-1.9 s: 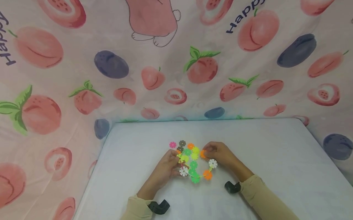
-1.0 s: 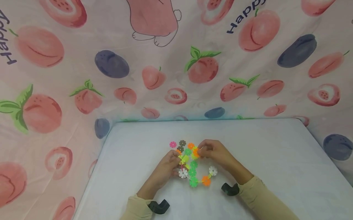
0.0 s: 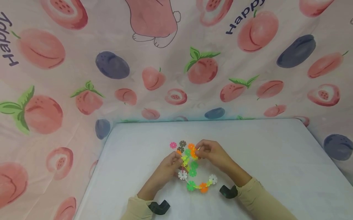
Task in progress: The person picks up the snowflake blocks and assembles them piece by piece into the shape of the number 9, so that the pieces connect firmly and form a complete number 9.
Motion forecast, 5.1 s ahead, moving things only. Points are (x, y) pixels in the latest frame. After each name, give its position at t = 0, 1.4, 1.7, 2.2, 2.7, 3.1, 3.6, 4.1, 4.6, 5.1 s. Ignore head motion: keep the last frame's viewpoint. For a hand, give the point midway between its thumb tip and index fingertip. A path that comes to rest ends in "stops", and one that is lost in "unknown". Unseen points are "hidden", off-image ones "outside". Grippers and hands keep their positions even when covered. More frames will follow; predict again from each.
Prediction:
orange snowflake block: (194, 152) (190, 157) (189, 157) (186, 157) (184, 156) (179, 155) (178, 154) (177, 154) (179, 155) (181, 157)
left hand: (184, 160) (189, 157) (190, 158) (186, 154) (186, 155) (181, 154) (180, 152) (179, 154) (180, 156) (181, 158)

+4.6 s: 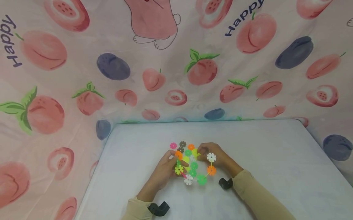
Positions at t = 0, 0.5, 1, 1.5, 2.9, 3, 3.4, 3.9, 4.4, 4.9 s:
curved chain of snowflake blocks: (194, 180) (192, 184) (190, 186) (190, 188) (187, 192) (187, 192) (186, 193) (188, 192) (187, 189) (182, 186)
orange snowflake block: (179, 156) (181, 158) (182, 159) (185, 161) (186, 164) (186, 163) (186, 165) (187, 165) (182, 162) (177, 158)
yellow snowflake block: (196, 154) (198, 155) (196, 155) (192, 157) (191, 161) (191, 160) (191, 162) (191, 162) (186, 157) (181, 154)
left hand: (180, 156) (181, 159) (182, 160) (184, 162) (186, 163) (186, 163) (186, 165) (186, 164) (182, 160) (177, 157)
right hand: (198, 156) (200, 155) (198, 156) (195, 159) (194, 163) (194, 164) (194, 165) (194, 164) (197, 155) (194, 159)

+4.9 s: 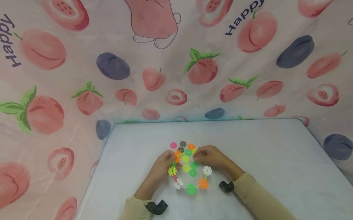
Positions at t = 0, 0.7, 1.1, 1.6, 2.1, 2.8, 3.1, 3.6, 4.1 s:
yellow snowflake block: (181, 153) (181, 152) (181, 153) (184, 156) (185, 157) stops
green snowflake block: (194, 166) (195, 165) (196, 164) (196, 159) (195, 156) (194, 154) (194, 154) (192, 155) (191, 155)

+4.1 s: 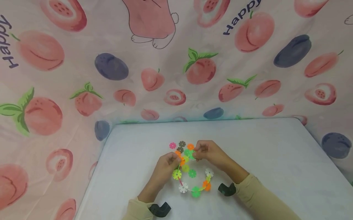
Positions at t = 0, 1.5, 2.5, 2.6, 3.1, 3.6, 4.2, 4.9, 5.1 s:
curved chain of snowflake blocks: (187, 189) (184, 190) (187, 184) (187, 184) (188, 184) (187, 184) (187, 183) (190, 181) (191, 181)
green snowflake block: (190, 155) (188, 156) (188, 151) (187, 151) (188, 150) (188, 151) (188, 150) (184, 149) (182, 149)
left hand: (182, 160) (181, 161) (180, 158) (179, 158) (180, 157) (180, 157) (180, 157) (177, 157) (178, 153)

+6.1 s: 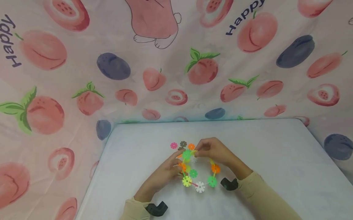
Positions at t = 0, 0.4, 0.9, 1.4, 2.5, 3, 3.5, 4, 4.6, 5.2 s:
curved chain of snowflake blocks: (200, 187) (197, 188) (191, 192) (189, 195) (189, 192) (189, 194) stops
orange snowflake block: (183, 167) (182, 170) (180, 171) (179, 173) (172, 173) (172, 174) stops
green snowflake block: (187, 155) (186, 156) (186, 157) (186, 160) (176, 162) (176, 163) (176, 165) stops
yellow snowflake block: (194, 152) (193, 154) (192, 157) (191, 160) (180, 157) (181, 158) (181, 158) (182, 160) stops
yellow snowflake block: (196, 152) (196, 152) (196, 152) (196, 152) (196, 152) (196, 152) (197, 152) (195, 152) (191, 157) (188, 159)
right hand: (195, 154) (194, 157) (193, 160) (193, 163) (198, 150) (197, 151) (198, 153) (196, 151) (194, 155) (192, 158)

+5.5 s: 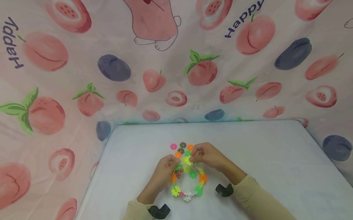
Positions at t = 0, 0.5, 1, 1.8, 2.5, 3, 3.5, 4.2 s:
curved chain of snowflake blocks: (188, 196) (187, 196) (187, 197) (188, 194) (190, 184) (189, 190) (195, 187) (195, 193)
orange snowflake block: (174, 178) (174, 178) (174, 178) (174, 180) (170, 179) (169, 183) (175, 184) (174, 186)
green snowflake block: (179, 167) (180, 167) (180, 168) (174, 167) (170, 166) (169, 169) (172, 171) (173, 172)
yellow snowflake block: (188, 160) (188, 161) (188, 161) (186, 161) (175, 155) (176, 159) (179, 160) (182, 160)
left hand: (181, 162) (182, 163) (182, 162) (184, 159) (176, 157) (178, 158) (179, 159) (181, 159)
right hand: (192, 159) (193, 160) (192, 160) (189, 159) (196, 156) (198, 160) (199, 156) (193, 154)

